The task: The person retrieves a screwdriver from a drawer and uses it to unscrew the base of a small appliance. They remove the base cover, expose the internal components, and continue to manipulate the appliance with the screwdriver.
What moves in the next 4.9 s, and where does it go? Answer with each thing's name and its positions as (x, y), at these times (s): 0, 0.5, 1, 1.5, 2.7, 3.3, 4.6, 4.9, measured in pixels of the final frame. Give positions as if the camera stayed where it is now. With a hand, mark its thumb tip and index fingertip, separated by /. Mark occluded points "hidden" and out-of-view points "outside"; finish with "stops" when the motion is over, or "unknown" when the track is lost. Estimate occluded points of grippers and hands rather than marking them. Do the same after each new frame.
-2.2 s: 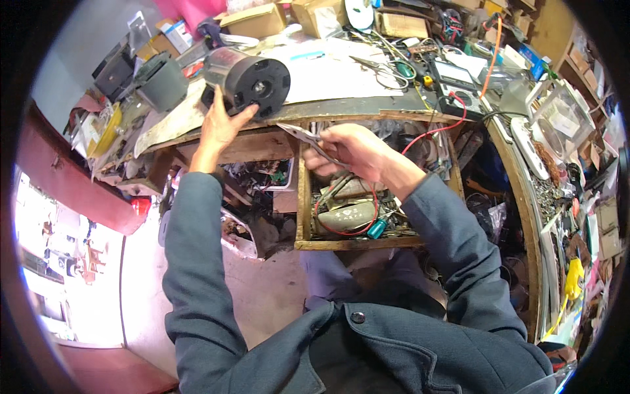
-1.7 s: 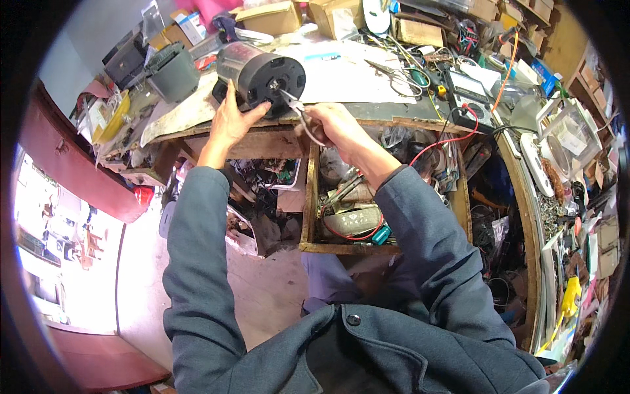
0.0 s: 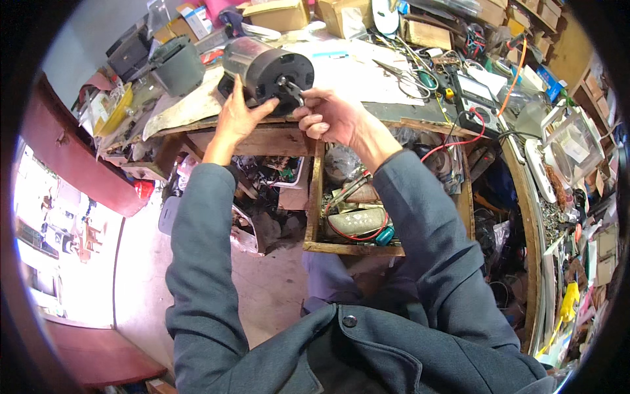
metal needle-nose pliers: (297, 96) (300, 96) (300, 96) (314, 108) (321, 217) (310, 196) (378, 95) (378, 95)
left hand: (277, 106)/(236, 76) (277, 105)/(237, 77) (277, 105)/(236, 78) (276, 104)/(237, 72) (305, 170)/(282, 146) (318, 208)/(284, 183) (348, 207)/(326, 187) (343, 206)/(326, 188)
right hand: (305, 99)/(311, 108) (306, 112)/(308, 112) (309, 116)/(311, 110) (322, 131)/(327, 125) (318, 228)/(322, 221) (315, 236)/(316, 224) (408, 79)/(412, 78) (442, 84)/(439, 77)

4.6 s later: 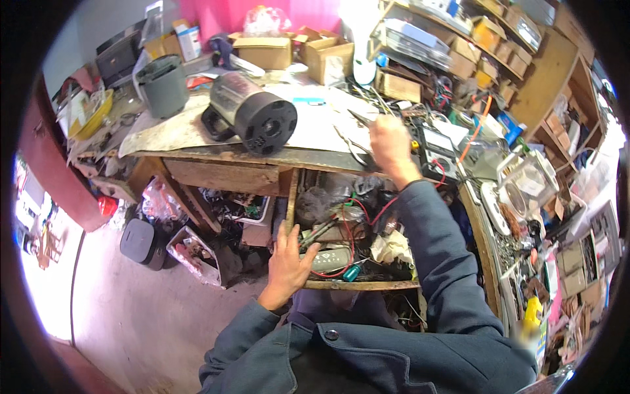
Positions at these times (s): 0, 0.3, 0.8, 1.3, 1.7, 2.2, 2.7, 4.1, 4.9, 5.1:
long screwdriver with black and yellow handle: (406, 124) (401, 124) (394, 123) (416, 114) (410, 186) (358, 177) (355, 172) (366, 172) (368, 173) (372, 175)
left hand: (315, 246)/(294, 227) (311, 245)/(293, 228) (314, 245)/(297, 230) (314, 247)/(298, 228) (295, 239)/(279, 214) (255, 123)/(244, 97) (254, 123)/(247, 97) (262, 126)/(252, 98) (257, 128)/(249, 99) (256, 129)/(248, 98)
right hand: (375, 127)/(378, 127) (404, 131)/(402, 125) (401, 131)/(402, 128) (423, 118)/(428, 113) (427, 208)/(431, 197) (389, 216)/(392, 204) (388, 208)/(389, 198) (446, 211)/(425, 187) (419, 215)/(427, 192) (421, 214)/(436, 190)

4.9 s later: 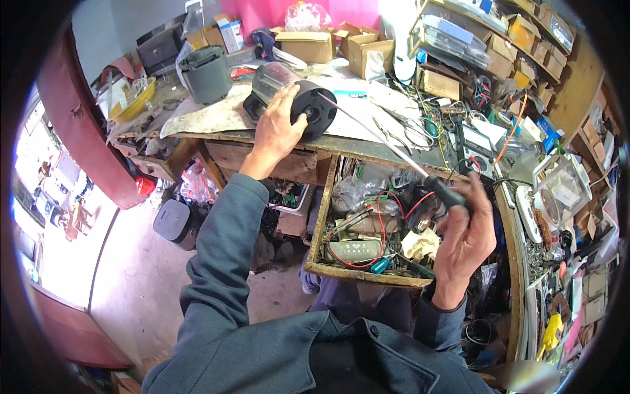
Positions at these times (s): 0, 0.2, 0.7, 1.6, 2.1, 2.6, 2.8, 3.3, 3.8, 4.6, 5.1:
long screwdriver with black and yellow handle: (402, 156) (402, 154) (384, 171) (403, 161) (398, 164) (395, 165) (394, 166) (396, 167) (397, 158) (398, 161) (398, 169)
left hand: (301, 115)/(294, 87) (300, 116)/(293, 87) (321, 112)/(305, 82) (320, 99)/(304, 81) (321, 102)/(304, 82) (318, 102)/(304, 83) (318, 102)/(304, 82) (318, 101)/(306, 80) (320, 100)/(306, 82) (320, 100)/(306, 82) (315, 101)/(305, 82)
right hand: (451, 207)/(460, 183) (452, 204)/(468, 179) (417, 231)/(427, 219) (432, 220)/(452, 194) (437, 217)/(446, 199) (445, 220)/(444, 208) (443, 221)/(443, 209) (442, 220)/(446, 206) (440, 224)/(462, 193) (433, 218)/(454, 198) (430, 230)/(436, 222)

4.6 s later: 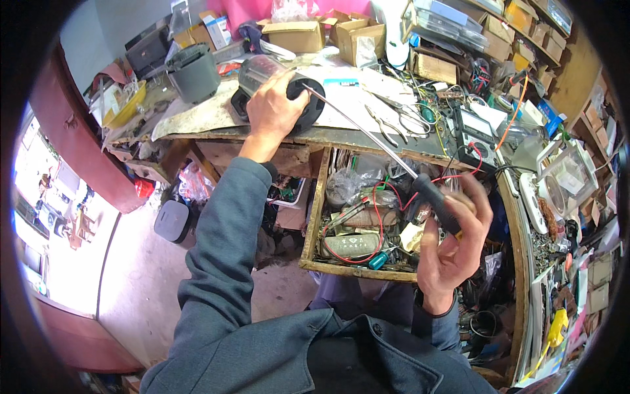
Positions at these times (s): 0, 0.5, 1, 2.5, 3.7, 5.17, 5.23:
long screwdriver with black and yellow handle: (389, 152) (390, 160) (394, 163) (398, 163) (411, 165) (350, 194) (350, 195)
left hand: (307, 90)/(292, 73) (302, 91)/(290, 73) (300, 93)/(289, 71) (295, 92)/(295, 82) (296, 92)/(293, 83) (289, 127)/(298, 126) (287, 126)/(297, 125)
right hand: (430, 213)/(452, 191) (427, 225)/(433, 216) (427, 221)/(434, 213) (432, 218)/(444, 211) (443, 221)/(455, 214) (386, 258)/(387, 248) (385, 257)/(385, 247)

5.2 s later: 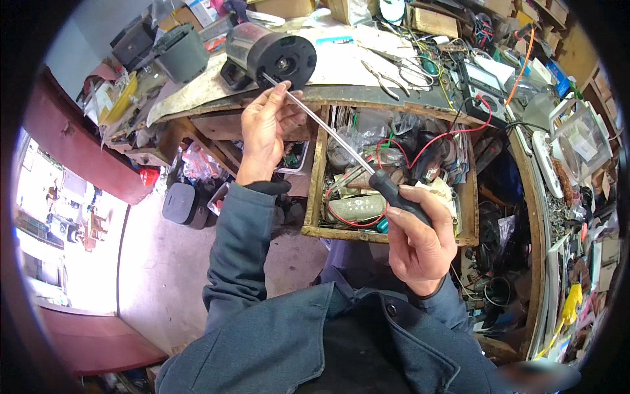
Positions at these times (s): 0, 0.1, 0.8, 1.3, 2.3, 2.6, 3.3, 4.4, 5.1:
long screwdriver with black and yellow handle: (349, 151) (349, 151) (365, 148) (365, 145) (341, 153) (345, 154) (342, 159) (347, 155) (348, 157)
left hand: (279, 88)/(290, 86) (278, 86)/(289, 85) (277, 77)/(288, 81) (272, 75)/(287, 77) (266, 83)/(283, 81) (271, 91)/(288, 88) (255, 95)/(285, 93) (253, 90)/(282, 87) (250, 85)/(286, 82)
right hand: (393, 219)/(392, 208) (391, 218)/(390, 207) (389, 203)/(404, 176) (389, 218)/(404, 175) (370, 227)/(379, 196) (376, 230)/(380, 201) (371, 223)/(377, 204) (380, 221)/(386, 202) (383, 222)/(382, 209)

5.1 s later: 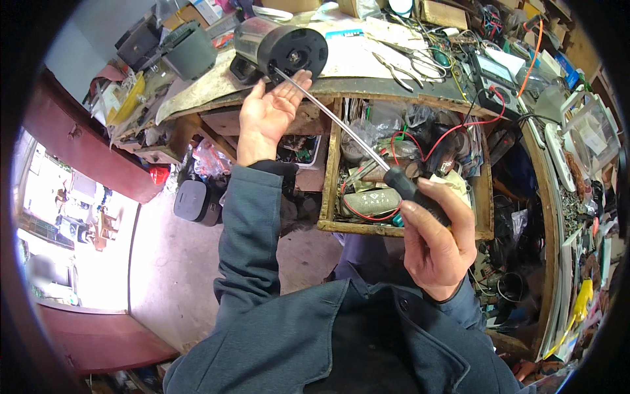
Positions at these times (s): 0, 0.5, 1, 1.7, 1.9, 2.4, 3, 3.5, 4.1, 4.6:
long screwdriver with black and yellow handle: (366, 149) (371, 162) (369, 158) (365, 158) (369, 151) (367, 160) (363, 171) (365, 169) (365, 169) (361, 164)
left hand: (260, 79)/(296, 75) (263, 83)/(293, 77) (284, 85)/(293, 78) (284, 84)/(291, 78) (284, 83)/(291, 76) (288, 83)/(294, 84) (296, 93)/(302, 95) (296, 96)/(304, 102) (292, 98)/(299, 101) (295, 99)/(311, 92)
right hand: (402, 215)/(403, 202) (416, 236)/(415, 229) (412, 232)/(411, 224) (411, 230)/(417, 188) (424, 206)/(411, 177) (410, 224)/(417, 181) (401, 247)/(423, 199) (401, 247)/(402, 239) (400, 237)/(411, 213) (358, 162)/(355, 174)

